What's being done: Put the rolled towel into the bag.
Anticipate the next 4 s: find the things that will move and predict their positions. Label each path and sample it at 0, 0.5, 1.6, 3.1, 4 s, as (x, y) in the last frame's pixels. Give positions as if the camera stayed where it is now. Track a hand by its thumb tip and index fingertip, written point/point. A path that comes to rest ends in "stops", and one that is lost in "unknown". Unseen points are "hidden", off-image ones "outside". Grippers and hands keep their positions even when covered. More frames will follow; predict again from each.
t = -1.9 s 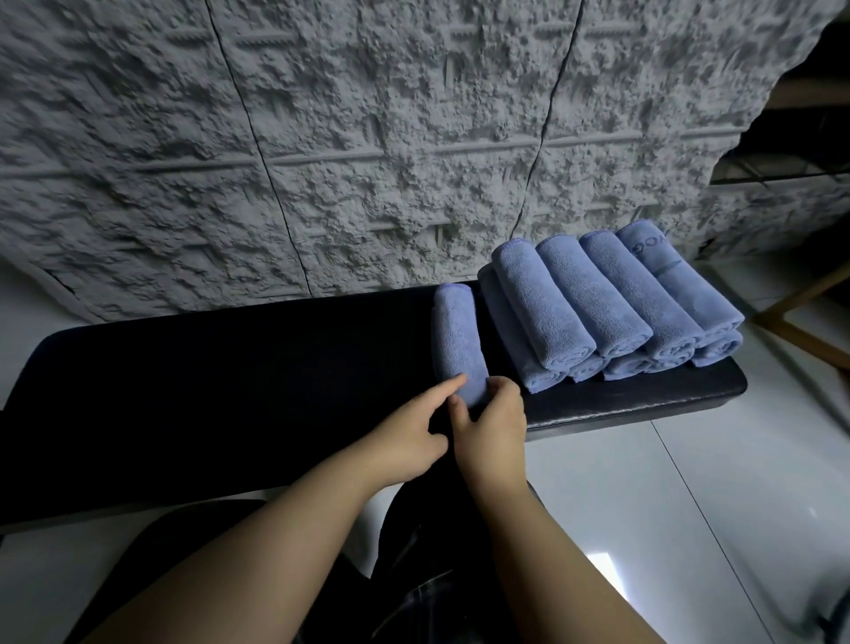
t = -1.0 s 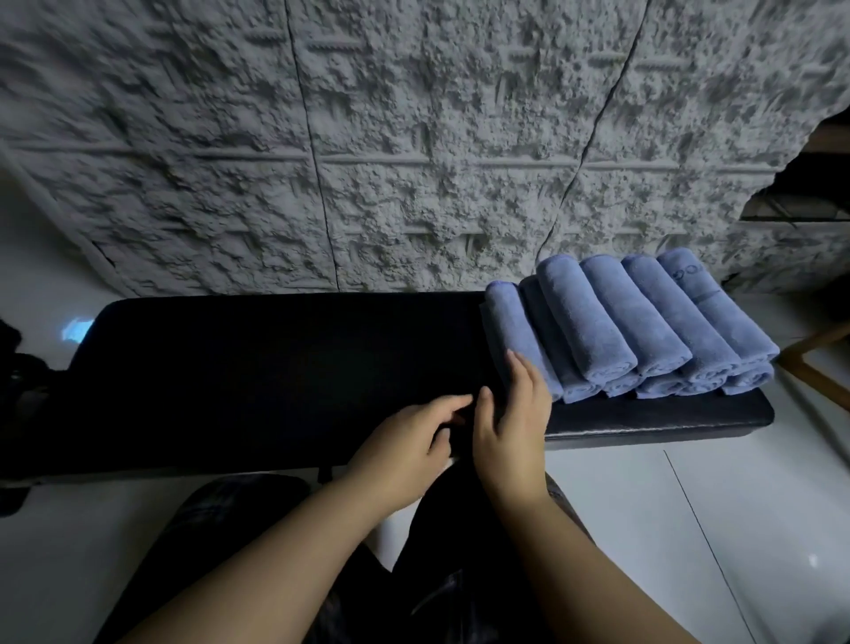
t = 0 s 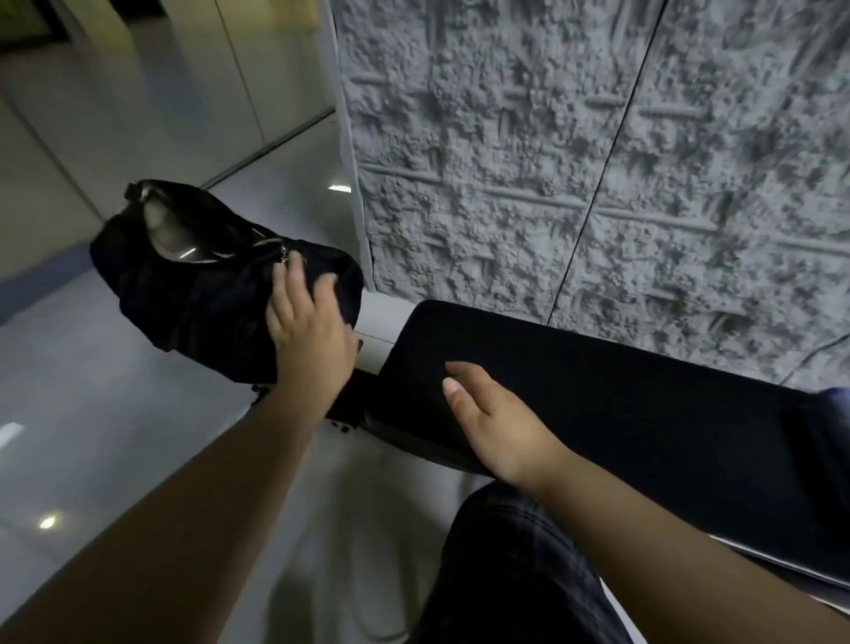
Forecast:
black duffel bag with beige lining: (219, 285) (220, 294) (323, 319) (586, 382) (640, 390)
left hand: (340, 332)/(326, 284) (310, 266)/(311, 272) (450, 250)/(474, 225) (621, 413)/(613, 422) (696, 416)/(689, 355)
right hand: (449, 378)/(445, 356) (451, 392)/(449, 372) (513, 374)/(506, 352) (753, 366)/(761, 345) outside

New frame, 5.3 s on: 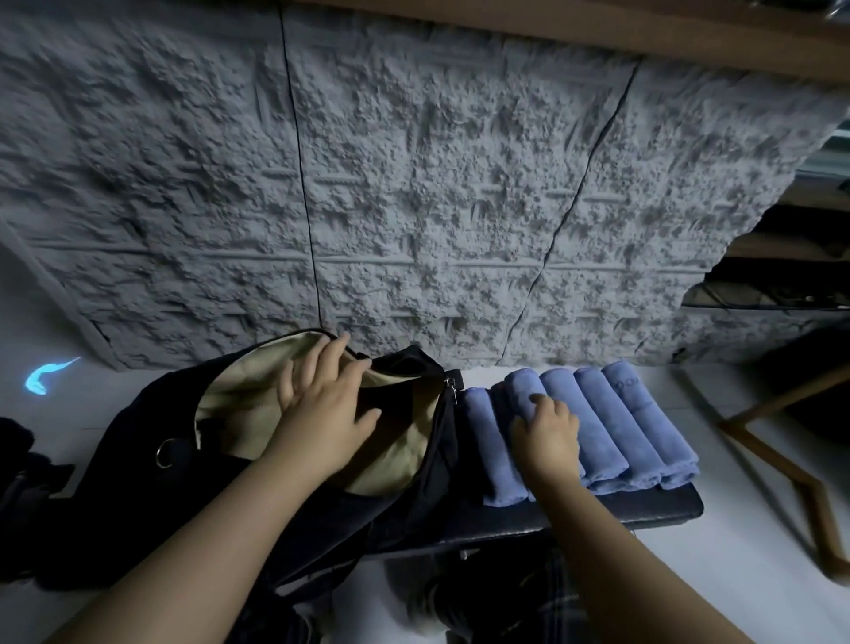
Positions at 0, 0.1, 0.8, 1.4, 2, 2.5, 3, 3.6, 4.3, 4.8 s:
black duffel bag with beige lining: (279, 458) (279, 458) (279, 458) (279, 458) (283, 465) (284, 462) (279, 461) (289, 454) (287, 476) (293, 468)
rolled blue towel: (534, 414) (535, 416) (515, 413) (390, 355) (337, 389) (350, 443) hidden hidden hidden hidden
left hand: (381, 401)/(370, 352) (394, 413)/(388, 366) (383, 436)/(386, 401) (409, 385)/(383, 333) (329, 406)/(331, 362) (336, 457)/(325, 433) (372, 422)/(371, 426) (386, 437)/(386, 428) (418, 466)/(410, 452) (446, 436)/(456, 414)
right hand: (524, 417)/(529, 411) (537, 422)/(552, 419) (510, 437)/(533, 431) (396, 401)/(387, 353) (393, 401)/(401, 402) (430, 410)/(411, 362) (429, 419)/(405, 350) (431, 422)/(412, 350) (447, 443)/(421, 393) (483, 416)/(478, 402)

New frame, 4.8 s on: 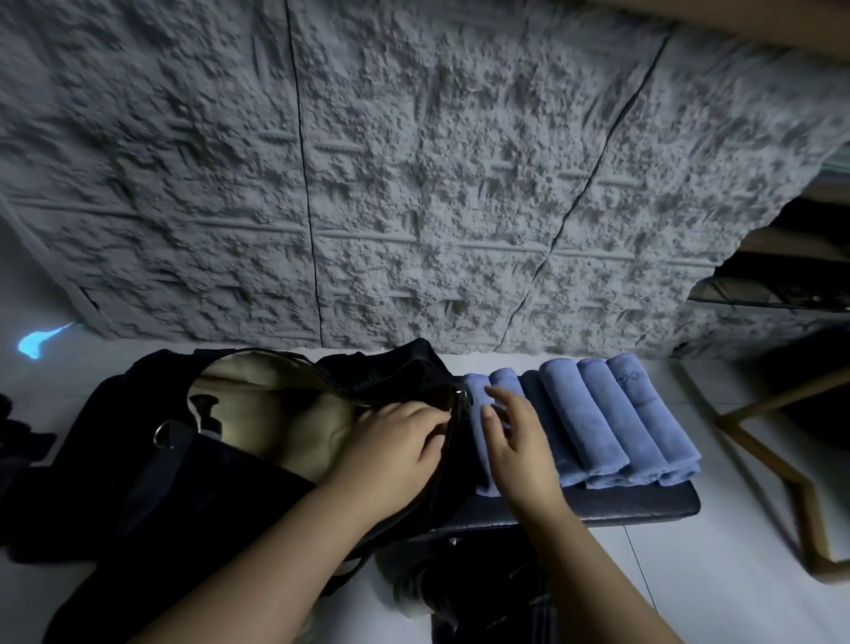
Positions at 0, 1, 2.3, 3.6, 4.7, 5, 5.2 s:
black duffel bag with beige lining: (279, 454) (279, 454) (293, 446) (290, 457) (278, 471) (295, 458) (301, 449)
rolled blue towel: (583, 417) (560, 410) (360, 404) hidden hidden hidden hidden
left hand: (443, 425)/(455, 401) (448, 429)/(451, 421) (349, 438)/(330, 433) (360, 445)/(353, 409) (358, 469)/(363, 462) (381, 415)/(397, 376) (403, 418)/(415, 372)
right hand: (482, 404)/(477, 390) (554, 434)/(586, 430) (440, 400)/(436, 338) (456, 414)/(420, 380) (453, 422)/(422, 389) (455, 434)/(434, 378) (490, 428)/(467, 398)

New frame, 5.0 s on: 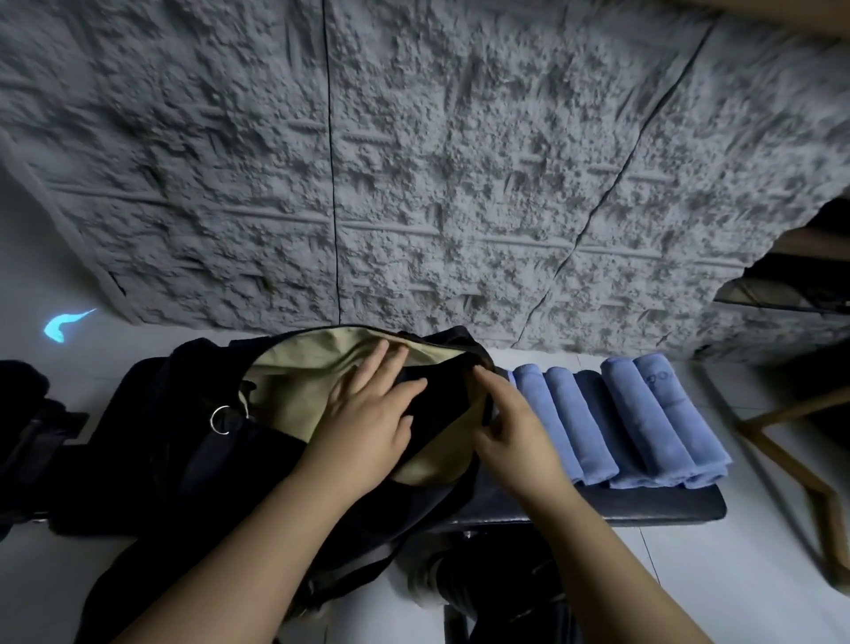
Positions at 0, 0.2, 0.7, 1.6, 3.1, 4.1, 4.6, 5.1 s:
rolled blue towel: (518, 405) (518, 405) (518, 405) (507, 410) hidden (348, 382) (353, 385) (356, 381)
black duffel bag with beige lining: (325, 445) (332, 436) (332, 436) (332, 436) (326, 438) (316, 423) (324, 433) (324, 433)
rolled blue towel: (547, 422) (547, 422) (543, 411) (528, 410) (366, 430) (320, 383) (317, 384) (325, 388)
left hand: (412, 406)/(428, 367) (433, 409)/(446, 364) (464, 425)/(471, 388) (428, 411)/(440, 380) (313, 419)/(292, 410) (278, 418)/(241, 442) (303, 417)/(316, 404) (319, 437)/(329, 404)
right hand: (484, 427)/(463, 371) (519, 422)/(497, 392) (516, 435)/(535, 423) (499, 431)/(513, 422) (338, 440)/(356, 429) (298, 415)/(346, 395) (326, 429)/(335, 411) (349, 423)/(355, 405)

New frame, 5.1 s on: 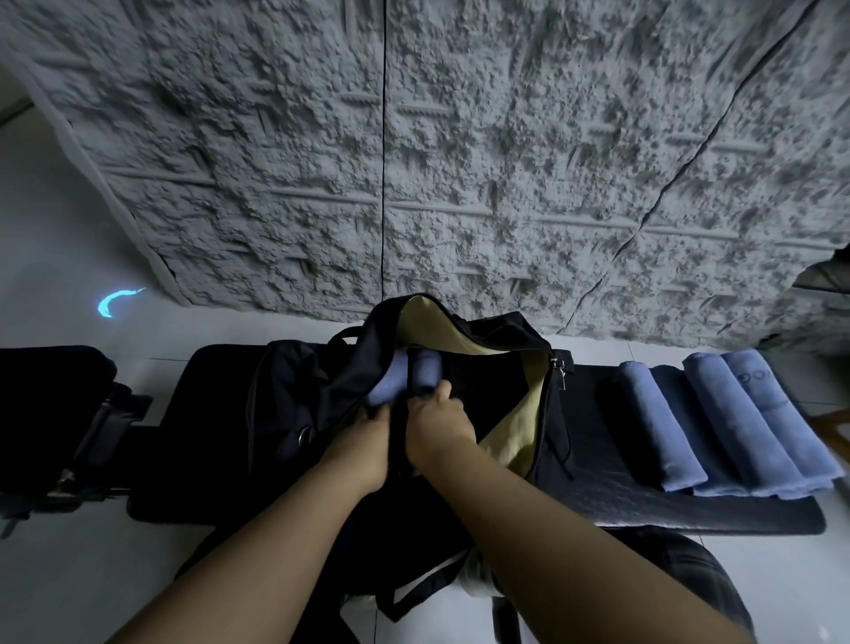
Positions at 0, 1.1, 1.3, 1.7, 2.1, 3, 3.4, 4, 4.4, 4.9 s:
rolled blue towel: (389, 381) (387, 402) (387, 402) (387, 402) (387, 402) (387, 402) (383, 395) stops
rolled blue towel: (741, 422) (741, 422) (741, 422) (738, 419) (720, 415) (512, 412) (475, 439) (493, 431) (494, 433) (484, 435)
left hand: (384, 431)/(390, 397) (503, 450)/(500, 400) (546, 448)/(546, 400) (590, 449)/(589, 411) (579, 454)/(587, 417) (540, 453)/(485, 379) (420, 425)/(412, 410) (372, 436)/(355, 383) (371, 442)/(357, 381) (401, 450)/(368, 396)
right hand: (417, 419)/(419, 399) (575, 409)/(556, 379) (666, 432)/(664, 407) (752, 447)/(777, 444) (712, 445)/(756, 439) (523, 464)/(522, 396) (453, 432)/(472, 426) (473, 411)/(491, 413) (474, 414)/(492, 411) (465, 417)/(487, 411)

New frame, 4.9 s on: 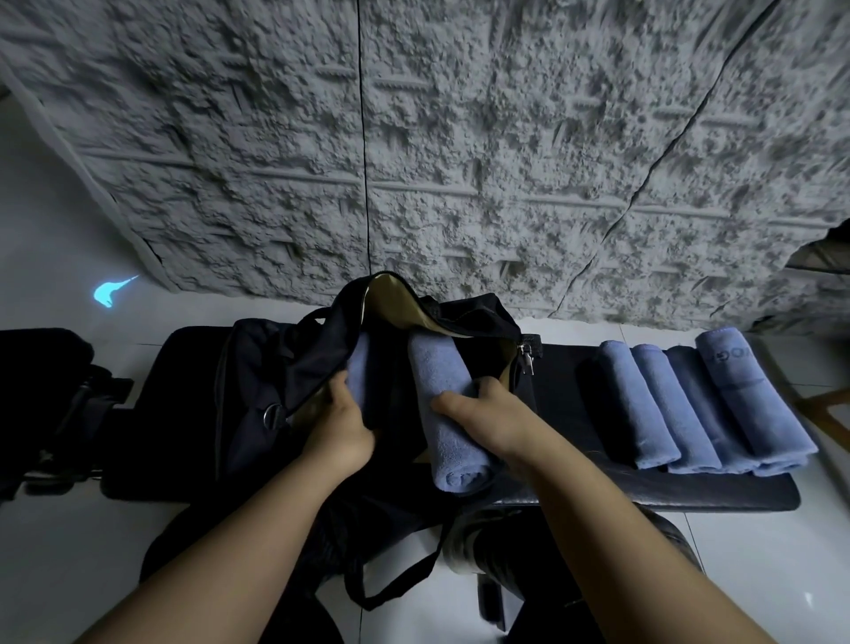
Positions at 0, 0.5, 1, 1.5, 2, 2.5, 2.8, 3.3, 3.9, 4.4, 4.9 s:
black duffel bag with beige lining: (372, 412) (374, 414) (378, 411) (378, 411) (380, 413) (381, 416) (380, 420) (379, 424) (376, 424) (354, 410) (354, 410)
rolled blue towel: (448, 412) (360, 387) (342, 389) (328, 389) (323, 390) (322, 384) (317, 398) (319, 387) stops
left hand: (374, 429)/(342, 376) (339, 333)/(339, 352) (354, 369)/(349, 380) (324, 380)/(309, 368) (314, 403)/(313, 383) (316, 440)/(314, 396) (318, 440)/(329, 413) (316, 424)/(320, 407) (328, 413)/(323, 414) (481, 439)/(497, 426) (505, 441)/(512, 408)
right hand: (430, 394)/(457, 389) (344, 383)/(352, 393) (309, 382)/(336, 390) (323, 407)/(346, 375) (336, 424)/(331, 399) (340, 428)/(327, 403) (342, 431)/(326, 408) (368, 472)/(363, 444) (390, 454)/(390, 446) (567, 409)/(559, 383) (737, 432)/(806, 412)

